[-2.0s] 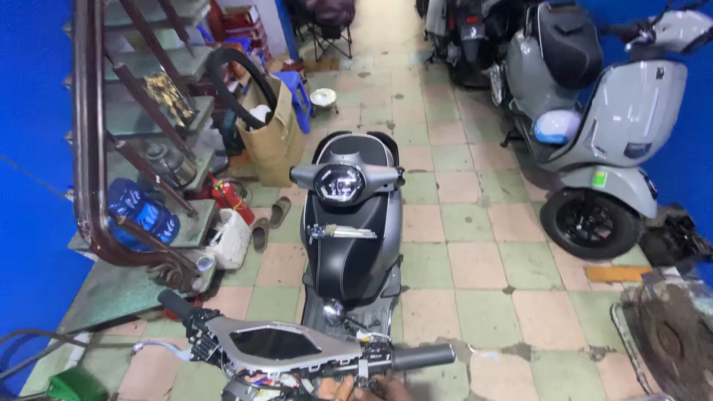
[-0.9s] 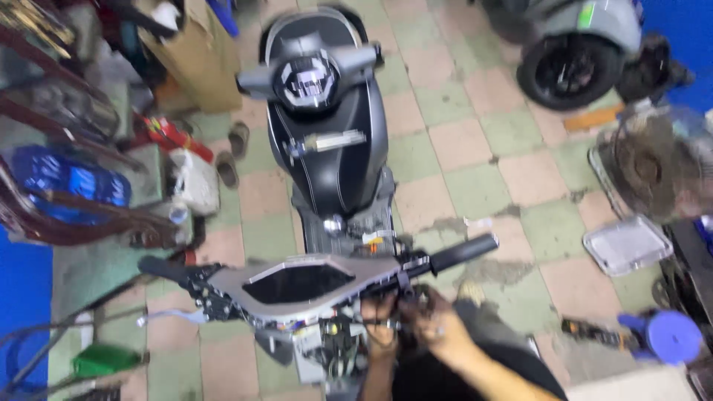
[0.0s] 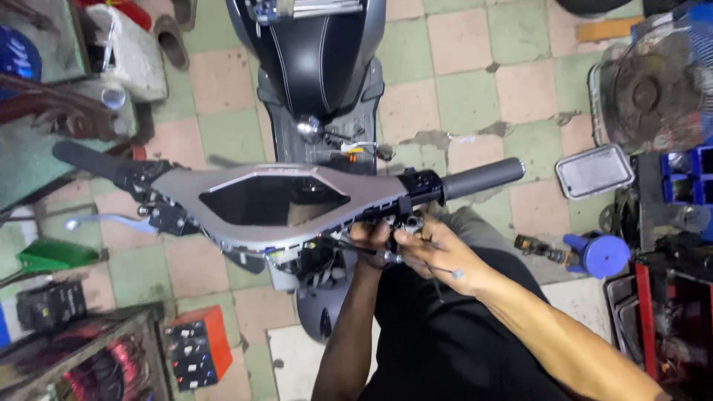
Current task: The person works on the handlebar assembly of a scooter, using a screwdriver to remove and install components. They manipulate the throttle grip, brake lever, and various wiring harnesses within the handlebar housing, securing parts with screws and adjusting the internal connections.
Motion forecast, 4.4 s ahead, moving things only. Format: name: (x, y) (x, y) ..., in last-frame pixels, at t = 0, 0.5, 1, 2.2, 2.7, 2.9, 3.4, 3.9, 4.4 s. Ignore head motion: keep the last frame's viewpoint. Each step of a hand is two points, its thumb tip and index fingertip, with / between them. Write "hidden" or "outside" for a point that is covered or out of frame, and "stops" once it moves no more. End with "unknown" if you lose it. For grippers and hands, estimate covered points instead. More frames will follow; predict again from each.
thin screwdriver: (432, 273) (425, 271) (429, 252) (422, 134) (356, 128) (354, 123) (337, 113) hidden hidden
left hand: (380, 216)/(376, 220) (384, 239)/(373, 237) (368, 243)/(364, 234) (374, 196)/(374, 199) (359, 181)/(351, 185) (384, 196)/(382, 199) (422, 257)/(417, 253) (403, 233)/(414, 238) (391, 236)/(395, 232)
right hand: (392, 234)/(404, 254) (416, 219)/(412, 247) (414, 218)/(414, 251) (413, 136)/(422, 146) (367, 137)/(355, 130) (367, 139)/(352, 120) (446, 99)/(433, 98) (413, 203)/(380, 188) (417, 195)/(385, 186)

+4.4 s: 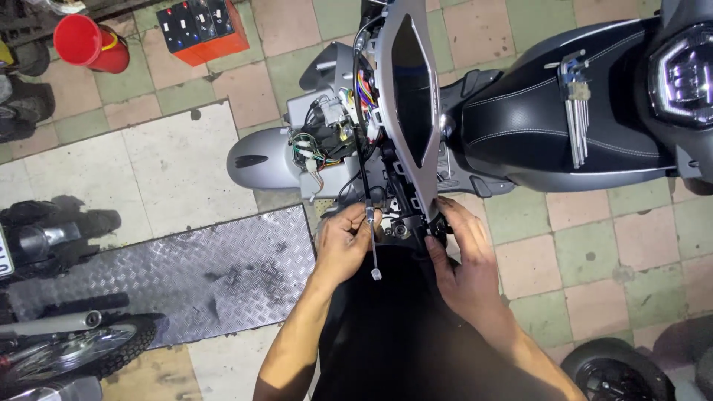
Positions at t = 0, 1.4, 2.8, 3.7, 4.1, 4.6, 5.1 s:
thin black switch wire: hidden hidden hidden (350, 205) (379, 199) (376, 198) (372, 189)
left hand: (376, 215)/(379, 218) (389, 209)/(379, 228) (378, 222)/(377, 228) (331, 207)/(339, 201) (338, 105)/(340, 93) (322, 122)/(315, 118) (319, 104)/(313, 111)
right hand: (429, 236)/(437, 204) (407, 213)/(431, 158) (384, 275)/(395, 243) (353, 216)/(352, 214) (365, 170)/(363, 171) (366, 164)/(373, 162) (359, 169)/(357, 179)

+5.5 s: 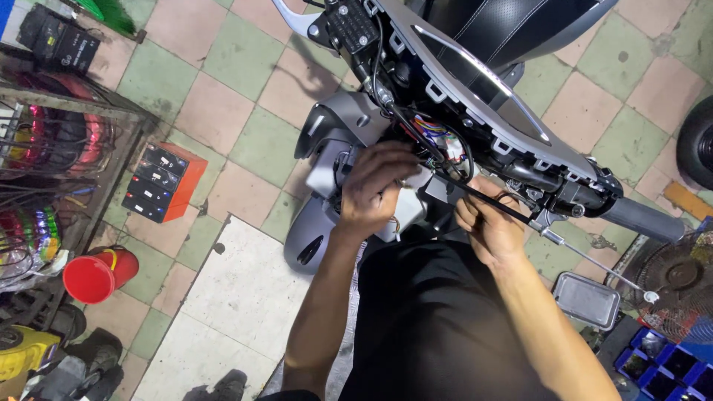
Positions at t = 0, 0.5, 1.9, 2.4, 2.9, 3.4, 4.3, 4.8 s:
thin black switch wire: (505, 197) (508, 197) (498, 270) (476, 218) (469, 209) (469, 205) (466, 230) (477, 242)
left hand: (404, 167)/(419, 170) (427, 190)/(417, 163) (461, 202)/(456, 193) (450, 205)/(442, 190) (449, 186)/(447, 183) (448, 193)/(448, 197) (465, 265)/(461, 276) (441, 259)/(433, 277)
right hand: (468, 189)/(470, 195) (461, 172)/(459, 176) (490, 282)/(490, 287) (481, 267)/(499, 250) (458, 213)/(463, 225) (473, 203)/(471, 190) (455, 175)/(450, 179) (477, 257)/(480, 241)

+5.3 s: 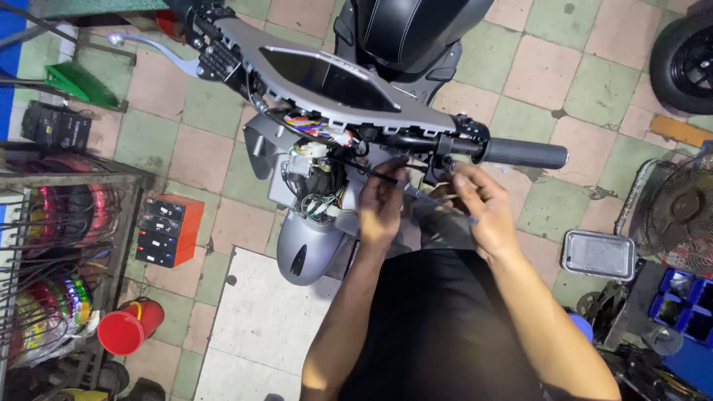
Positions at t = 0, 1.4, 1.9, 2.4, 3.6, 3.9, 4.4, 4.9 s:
scooter handlebar assembly with grey display cover: (332, 84) (332, 84) (332, 84) (332, 84) (332, 84) (326, 92) (359, 98) (361, 94)
left hand: (401, 174)/(399, 164) (432, 155)/(420, 162) (416, 161)/(403, 171) (408, 170)/(411, 180) (411, 168)/(394, 196) (408, 185)/(390, 198) (408, 185)/(404, 149) (402, 167)/(397, 172)
right hand: (457, 179)/(452, 172) (451, 166)/(434, 169) (461, 171)/(441, 174) (455, 165)/(438, 171) (427, 193)/(418, 193) (420, 195)/(419, 191) (456, 181)/(453, 163) (455, 182)/(452, 198)

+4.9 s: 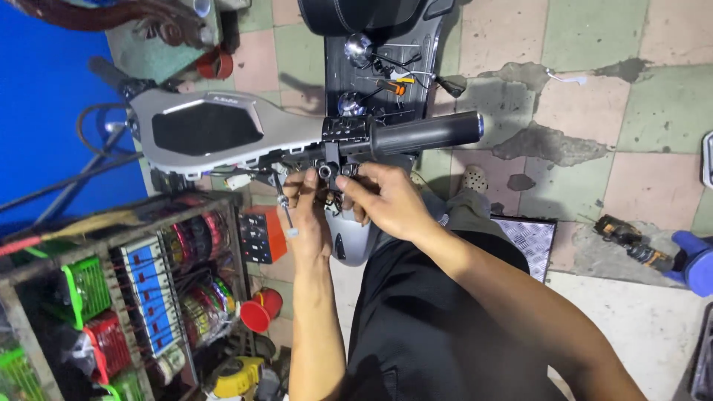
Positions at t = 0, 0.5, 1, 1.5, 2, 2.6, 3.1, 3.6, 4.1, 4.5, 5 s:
scooter handlebar assembly with grey display cover: (221, 131) (221, 129) (213, 135) (218, 134) (212, 146) (199, 157) (209, 135) (191, 133) (188, 137) (196, 140) (223, 136)
left hand: (310, 173)/(314, 177) (322, 175)/(324, 172) (335, 172)/(328, 157) (331, 176)/(326, 175) (342, 187)/(332, 187) (289, 228)/(299, 209) (284, 238)/(287, 227) (312, 223)/(296, 226) (321, 201)/(317, 201) (319, 183)/(332, 173) (347, 188)/(365, 181)
right hand: (340, 182)/(346, 197) (330, 190)/(339, 203) (343, 179)/(351, 176) (365, 168)/(360, 157) (345, 193)/(342, 172) (300, 250)/(303, 237) (324, 247)/(336, 215) (359, 227)/(358, 200) (397, 154)/(404, 154) (416, 124)/(421, 115) (432, 81)/(422, 54)

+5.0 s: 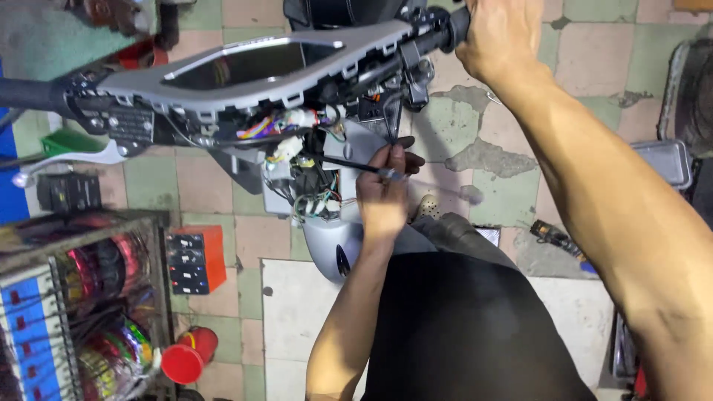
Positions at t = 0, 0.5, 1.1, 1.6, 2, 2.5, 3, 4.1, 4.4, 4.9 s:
scooter handlebar assembly with grey display cover: (256, 69) (262, 70) (262, 70) (261, 69) (254, 105) (257, 103) (248, 101) (238, 96) (239, 95) (234, 104)
left hand: (397, 151)/(412, 146) (399, 170)/(390, 155) (379, 91)/(376, 68) (351, 13)/(348, 3) (410, 82)/(384, 72) (416, 36)/(425, 24) (402, 81)/(368, 48) (399, 96)/(365, 64) (388, 98)/(376, 77) (380, 91)/(366, 91)

